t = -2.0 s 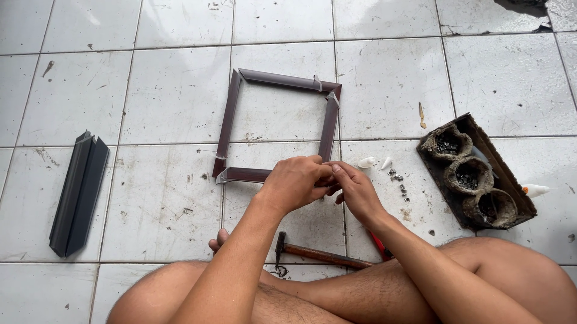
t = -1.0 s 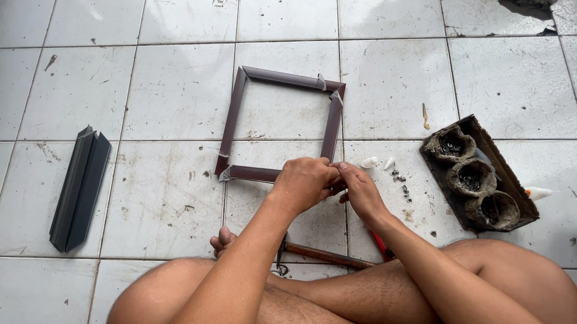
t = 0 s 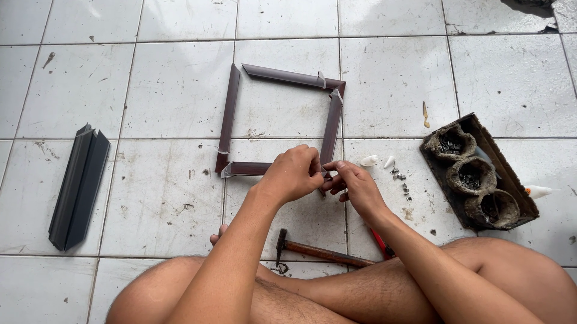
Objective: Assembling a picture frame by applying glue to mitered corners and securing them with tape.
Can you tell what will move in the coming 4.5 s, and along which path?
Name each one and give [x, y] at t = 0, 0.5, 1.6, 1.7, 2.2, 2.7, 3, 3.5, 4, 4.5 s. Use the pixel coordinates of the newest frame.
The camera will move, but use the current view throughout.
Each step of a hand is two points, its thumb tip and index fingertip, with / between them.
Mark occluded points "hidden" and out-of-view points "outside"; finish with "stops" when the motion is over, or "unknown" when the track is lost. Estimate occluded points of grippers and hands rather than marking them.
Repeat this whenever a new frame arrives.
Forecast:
dark brown picture frame: [279, 122] [279, 125] [276, 130] [275, 130] [275, 131] [277, 131] [278, 130] [272, 134] [269, 135] [278, 133]
left hand: [315, 177]/[310, 177] [310, 174]/[297, 179] [309, 171]/[306, 160] [312, 168]/[311, 157] [312, 169]/[313, 157] [316, 172]/[317, 163] [310, 163]/[316, 155] [300, 195]/[304, 181] [318, 190]/[303, 179] [319, 196]/[305, 183]
right hand: [339, 163]/[324, 168] [322, 185]/[321, 185] [329, 180]/[323, 175] [324, 182]/[327, 177] [325, 185]/[335, 177] [330, 171]/[334, 162] [324, 176]/[333, 170] [325, 178]/[332, 169] [327, 178]/[332, 176] [329, 182]/[335, 185]

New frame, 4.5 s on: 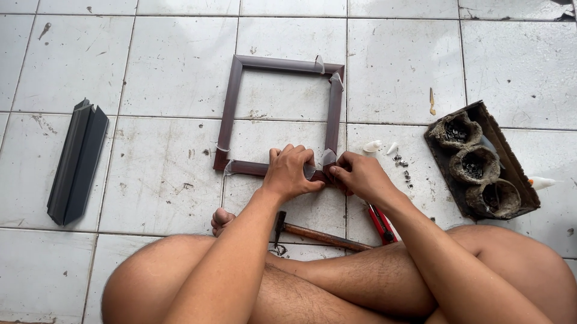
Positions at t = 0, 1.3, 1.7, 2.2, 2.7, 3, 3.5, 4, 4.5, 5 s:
dark brown picture frame: [282, 118] [281, 115] [280, 116] [261, 132] [261, 132] [261, 131] [260, 132] [260, 131] [252, 135] [249, 135]
small white glue bottle: [372, 147] [372, 147] [372, 147] [372, 147] [372, 147] [372, 147] [372, 147] [372, 147] [372, 147] [362, 154]
left hand: [322, 183]/[309, 170] [321, 181]/[317, 170] [322, 180]/[315, 169] [322, 185]/[325, 147] [322, 182]/[325, 157] [322, 182]/[325, 159] [321, 182]/[327, 157] [320, 181]/[325, 158] [318, 173]/[320, 152] [318, 171]/[317, 150]
right hand: [333, 169]/[338, 172] [331, 169]/[336, 175] [332, 170]/[337, 175] [328, 169]/[334, 176] [328, 172]/[338, 186] [317, 165]/[336, 184] [326, 167]/[333, 187] [325, 177]/[335, 187] [376, 163]/[390, 149] [351, 163]/[350, 150]

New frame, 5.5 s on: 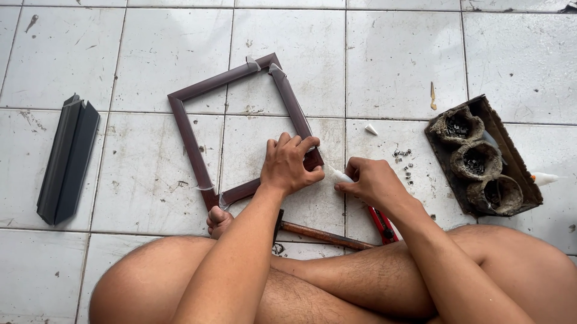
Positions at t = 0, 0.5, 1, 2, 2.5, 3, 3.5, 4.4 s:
small white glue bottle: [342, 177] [339, 177] [339, 176] [340, 175] [377, 138] [372, 140] stops
right hand: [340, 188]/[349, 183] [337, 187]/[348, 184] [337, 188]/[348, 184] [338, 185]/[348, 183] [371, 147]/[380, 133] [328, 167]/[332, 159] [339, 181]/[341, 167] [340, 160]/[343, 163]

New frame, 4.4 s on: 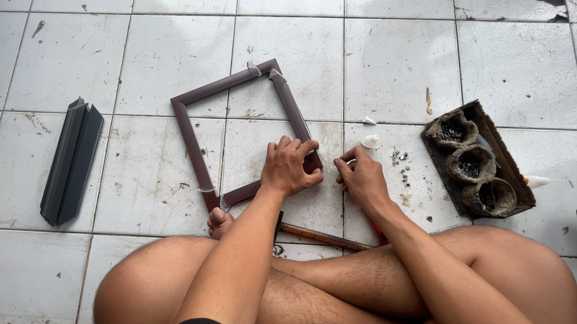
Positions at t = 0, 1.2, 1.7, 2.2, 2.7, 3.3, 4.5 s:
dark brown picture frame: [246, 135] [255, 121] [253, 125] [258, 119] [249, 132] [252, 140] [266, 115]
left hand: [315, 171]/[314, 149] [310, 173]/[316, 155] [307, 136]/[301, 148] [280, 154]/[271, 168] [202, 162]/[183, 148] [320, 152]/[309, 115] [302, 170]/[324, 151]
right hand: [338, 162]/[341, 165] [347, 153]/[338, 167] [346, 151]/[338, 168] [345, 156]/[337, 170] [330, 162]/[332, 156] [330, 155]/[327, 161] [335, 162]/[329, 162]

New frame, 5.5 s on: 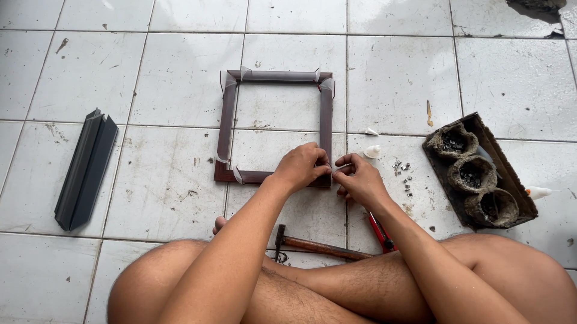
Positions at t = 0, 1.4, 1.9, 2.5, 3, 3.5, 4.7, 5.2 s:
left hand: [325, 169]/[322, 168] [311, 184]/[333, 153] [315, 183]/[317, 178] [318, 181]/[319, 166] [319, 183]/[318, 170] [320, 175]/[313, 175] [323, 183]/[316, 173] [325, 184]/[313, 173]
right hand: [333, 177]/[338, 168] [331, 186]/[338, 172] [331, 181]/[341, 172] [335, 183]/[340, 168] [333, 183]/[341, 174] [336, 165]/[339, 168] [333, 170]/[338, 181] [330, 171]/[337, 183]

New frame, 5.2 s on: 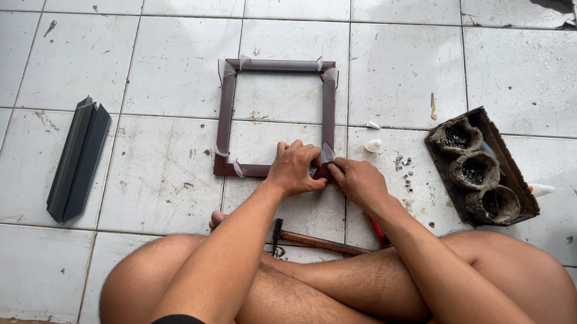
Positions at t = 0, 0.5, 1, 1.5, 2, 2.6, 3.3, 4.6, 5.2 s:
dark brown picture frame: [276, 119] [277, 118] [277, 118] [277, 118] [277, 119] [262, 121] stops
small white glue bottle: [373, 146] [373, 146] [373, 146] [373, 146] [373, 146] [373, 146] [346, 171] stops
left hand: [325, 179]/[313, 167] [324, 181]/[331, 151] [324, 181]/[334, 150] [324, 180]/[333, 158] [324, 180]/[332, 160] [321, 170]/[325, 152] stops
right hand: [331, 166]/[337, 179] [336, 177]/[340, 186] [332, 168]/[337, 179] [334, 172]/[337, 191] [337, 172]/[335, 187] [372, 151]/[380, 133] [346, 184]/[351, 176] stops

